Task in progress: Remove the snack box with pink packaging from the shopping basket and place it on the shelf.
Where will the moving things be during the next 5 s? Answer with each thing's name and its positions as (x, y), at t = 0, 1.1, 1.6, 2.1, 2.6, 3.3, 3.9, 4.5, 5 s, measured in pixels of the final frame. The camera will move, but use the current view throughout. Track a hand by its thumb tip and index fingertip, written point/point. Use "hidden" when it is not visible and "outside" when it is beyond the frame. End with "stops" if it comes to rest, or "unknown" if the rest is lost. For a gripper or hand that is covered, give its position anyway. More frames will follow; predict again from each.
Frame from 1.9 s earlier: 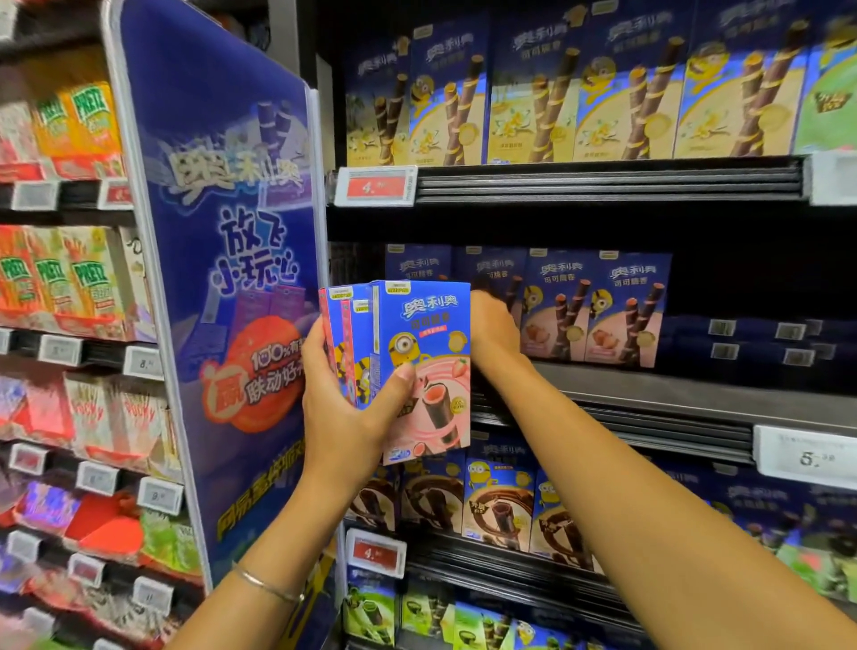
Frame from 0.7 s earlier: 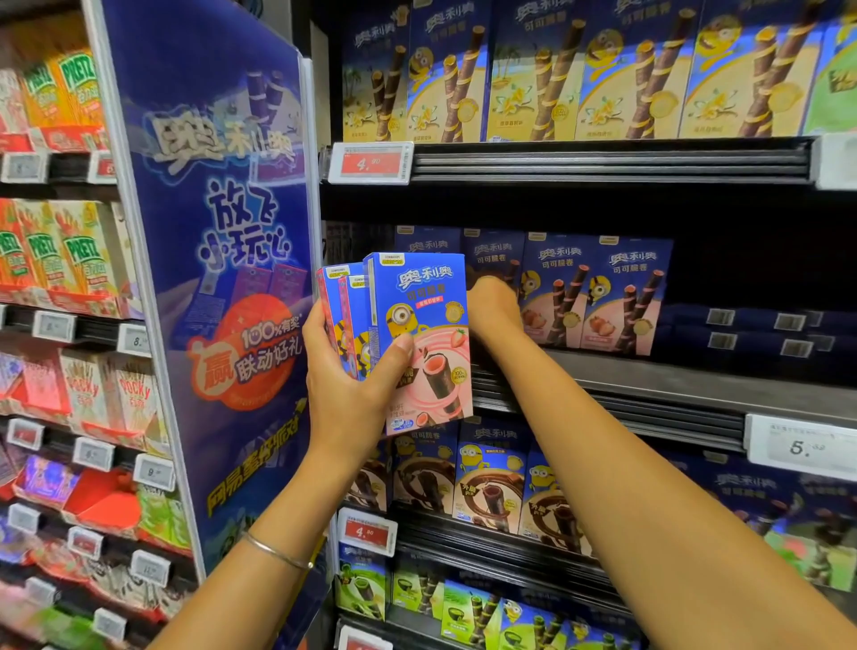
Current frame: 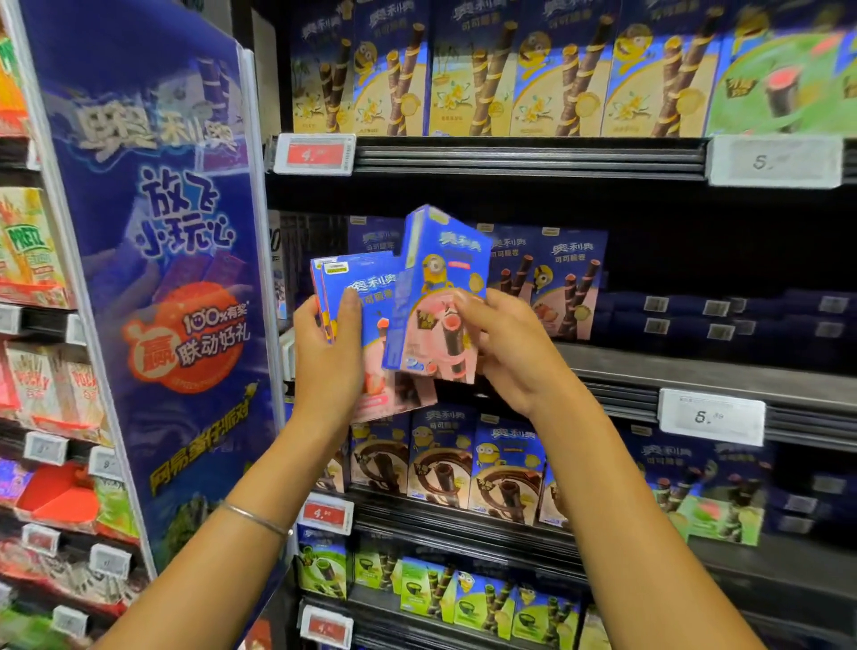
pink and blue Oreo wafer roll box: (442, 298) (492, 281) (459, 282) (442, 277) (436, 275) (444, 265) stops
pink and blue Oreo wafer roll box: (376, 335) (373, 354) (351, 338) (333, 331) (331, 331) (367, 323) (536, 272) (516, 283) (501, 281)
pink and blue Oreo wafer roll box: (321, 298) (298, 301) (286, 286) (284, 285) (291, 288) (320, 281) (386, 322) (391, 324) (400, 328)
left hand: (343, 296)/(342, 301) (335, 298)/(313, 302) (321, 285)/(300, 287) (313, 282)/(302, 281) (324, 284)/(311, 282) (343, 276)/(339, 281) (366, 300)/(353, 292) (370, 301)/(361, 297) (379, 305)/(370, 302)
right hand: (452, 300)/(437, 302) (486, 278)/(503, 285) (469, 284)/(496, 286) (463, 290)/(471, 290) (460, 291)/(467, 293) (406, 290)/(410, 301) (540, 272)/(546, 287) (533, 291)/(549, 292) (527, 294)/(535, 297)

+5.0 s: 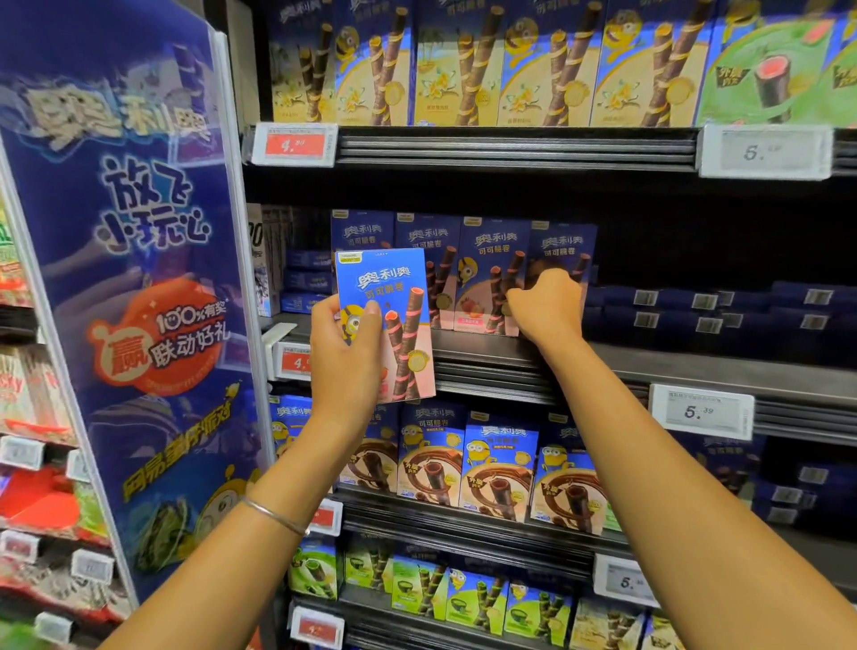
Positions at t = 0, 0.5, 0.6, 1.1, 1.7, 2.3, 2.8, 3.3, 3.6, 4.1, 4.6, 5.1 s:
pink and blue Oreo wafer roll box: (363, 235) (363, 235) (363, 235) (363, 235) (363, 235) (352, 281) (368, 255) (363, 257) (361, 259) (360, 261) (351, 277) (351, 277)
pink and blue Oreo wafer roll box: (490, 276) (521, 264) stops
pink and blue Oreo wafer roll box: (387, 326) (452, 281) (484, 271) (574, 285) (560, 285) (558, 284) (558, 283) (559, 282) (561, 283) (561, 282) (552, 296) (552, 296)
left hand: (365, 302)/(356, 299) (434, 260)/(429, 257) (470, 249)/(466, 248) (510, 265)/(455, 244) (481, 280)/(451, 275) (443, 272)/(372, 234) (437, 290)/(323, 234) (429, 299)/(346, 263) (408, 282)/(342, 257) (374, 289)/(330, 248) (430, 257)/(389, 240) (578, 616)/(563, 565)
right hand: (517, 289)/(525, 292) (488, 277)/(487, 278) (513, 275)/(512, 271) (607, 288)/(620, 289) (594, 295)/(601, 292) (583, 292)/(590, 284) (570, 292)/(569, 295) (531, 298)/(550, 301) (533, 302)/(552, 303) (536, 304)/(556, 299) (593, 278)/(634, 262) (755, 623)/(737, 587)

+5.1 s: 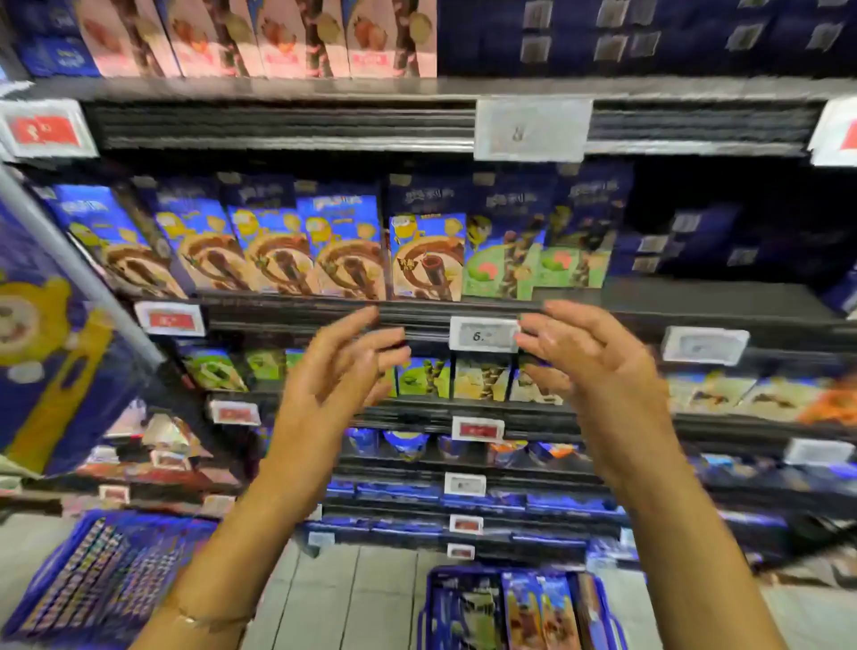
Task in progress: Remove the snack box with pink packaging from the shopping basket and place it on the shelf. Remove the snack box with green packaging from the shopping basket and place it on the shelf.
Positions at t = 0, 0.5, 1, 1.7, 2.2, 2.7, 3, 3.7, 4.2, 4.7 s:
pink and blue Oreo wafer roll box: hidden (536, 647) outside outside outside (523, 646) outside outside (522, 635) (522, 637)
left hand: (369, 351)/(376, 316) (469, 608)/(479, 622) (488, 617)/(508, 636) (526, 648)/outside (528, 649)/outside (512, 630)/(520, 630) (523, 636)/(524, 629) (532, 643)/(536, 635) (521, 634)/(522, 634) (519, 627)/(521, 626)
right hand: (532, 332)/(541, 311) (551, 624)/(551, 619) outside outside outside outside outside outside/(530, 648) outside outside

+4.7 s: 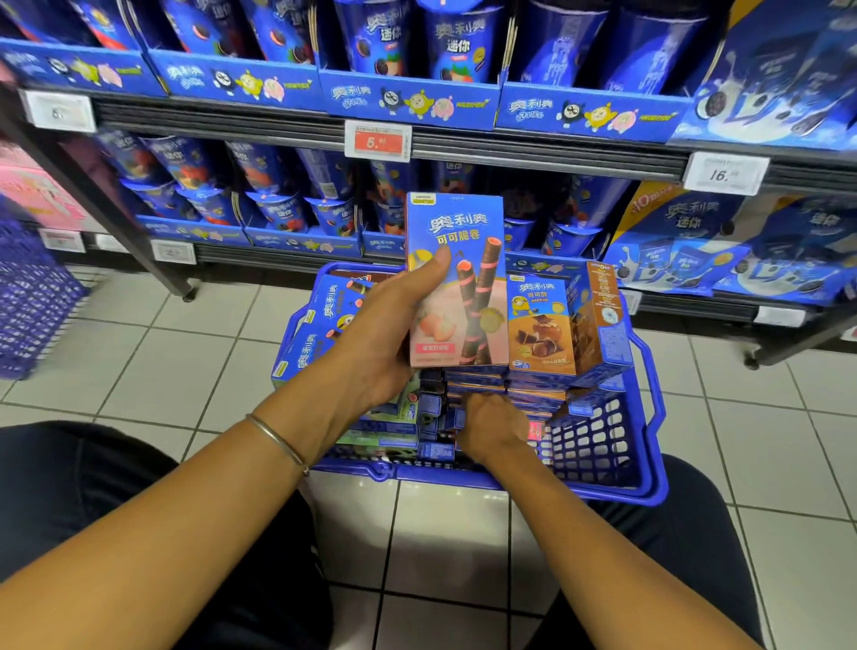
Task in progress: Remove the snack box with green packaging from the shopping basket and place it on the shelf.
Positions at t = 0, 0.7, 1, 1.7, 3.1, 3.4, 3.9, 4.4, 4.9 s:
pink and blue Oreo wafer roll box: (457, 280) (406, 253) (390, 247) (450, 200) (378, 232) (354, 205) (321, 196) (416, 245) (449, 370)
pink and blue Oreo wafer roll box: (516, 426) (481, 387) (526, 329) (449, 271) (444, 259) (425, 230) (396, 219) (438, 284) (434, 246)
pink and blue Oreo wafer roll box: (502, 456) (502, 456) (502, 456) (502, 456) (497, 450) (488, 389) (530, 336) (505, 317) (482, 277)
left hand: (453, 257)/(460, 279) (388, 223)/(416, 234) (359, 218)/(395, 227) (454, 261)/(439, 253) (447, 252)/(428, 259) (426, 228)/(415, 231) (397, 214)/(401, 221) (461, 251)/(477, 278) (476, 267)/(468, 278)
right hand: (458, 434)/(466, 404) (534, 351)/(535, 360) (578, 340)/(567, 333) (448, 330)/(478, 312) (478, 443)/(505, 443) (528, 346)/(511, 374) (621, 280)/(557, 323) (529, 254)/(526, 262) (550, 204)/(518, 233)

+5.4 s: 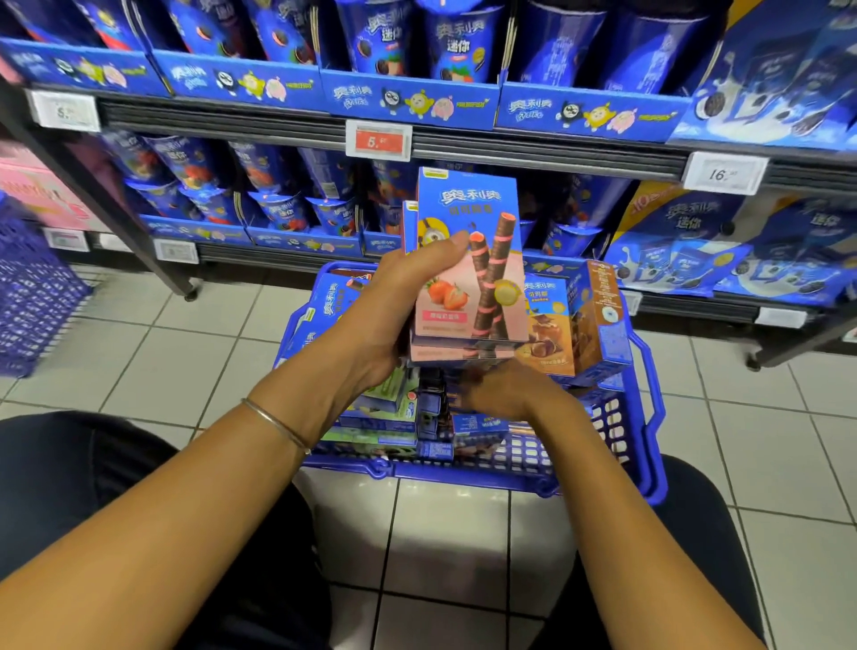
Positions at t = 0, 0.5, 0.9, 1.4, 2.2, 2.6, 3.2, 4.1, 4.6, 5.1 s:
pink and blue Oreo wafer roll box: (442, 358) (453, 364) (446, 346) (334, 198) (401, 228) (381, 209) (202, 6) hidden hidden hidden
pink and blue Oreo wafer roll box: (411, 230) (417, 232) (392, 222) (342, 191) (425, 207) (396, 181) outside hidden hidden hidden
pink and blue Oreo wafer roll box: (469, 256) (476, 259) (458, 241) (414, 211) (437, 248) (404, 188) (254, 22) hidden hidden hidden
pink and blue Oreo wafer roll box: (479, 428) (466, 437) (472, 405) (610, 286) (490, 231) (429, 179) outside hidden hidden hidden
left hand: (465, 247)/(473, 275) (469, 249)/(455, 266) (458, 227)/(430, 249) (417, 210)/(389, 213) (451, 209)/(455, 249) (407, 167)/(432, 229) outside/(322, 96) unknown
right hand: (460, 400)/(466, 393) (470, 446)/(483, 415) (468, 376)/(490, 381) (681, 195)/(652, 249) (529, 244)/(509, 250) (490, 217)/(464, 232) outside unknown

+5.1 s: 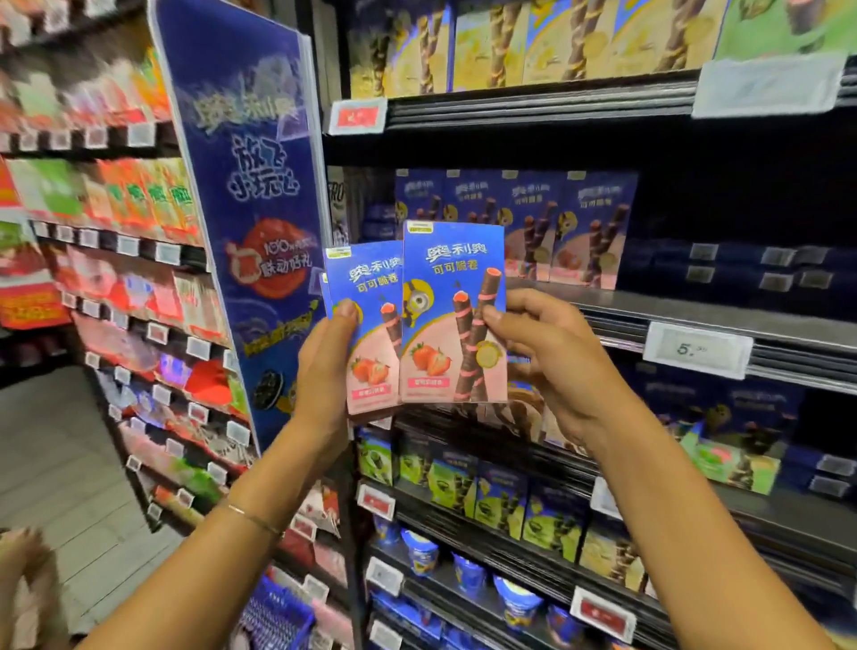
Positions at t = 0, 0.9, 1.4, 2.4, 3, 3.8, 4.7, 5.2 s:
pink and blue Oreo wafer roll box: (325, 292) (305, 245) (320, 252) hidden (330, 266) (331, 269) (346, 261) (355, 256)
pink and blue Oreo wafer roll box: hidden hidden hidden (329, 256) (355, 295) (375, 304) (379, 300) (388, 301)
pink and blue Oreo wafer roll box: (367, 328) (354, 277) (363, 288) (370, 286) (389, 266) (469, 224) (433, 221) (433, 221)
pink and blue Oreo wafer roll box: (454, 314) (370, 204) (367, 200) (293, 204) stops
left hand: (358, 303)/(377, 315) (326, 260)/(344, 262) (335, 269)/(355, 272) (339, 266)/(365, 275) (339, 262)/(365, 276) (340, 270)/(366, 287) (346, 264)/(373, 285) (361, 265)/(379, 278)
right hand: (487, 314)/(479, 313) (417, 232)/(444, 221) (414, 230)/(442, 219) (397, 231)/(398, 255) (400, 279)/(410, 270) (468, 230)/(509, 229) (436, 238)/(452, 243) (399, 304)/(412, 307)

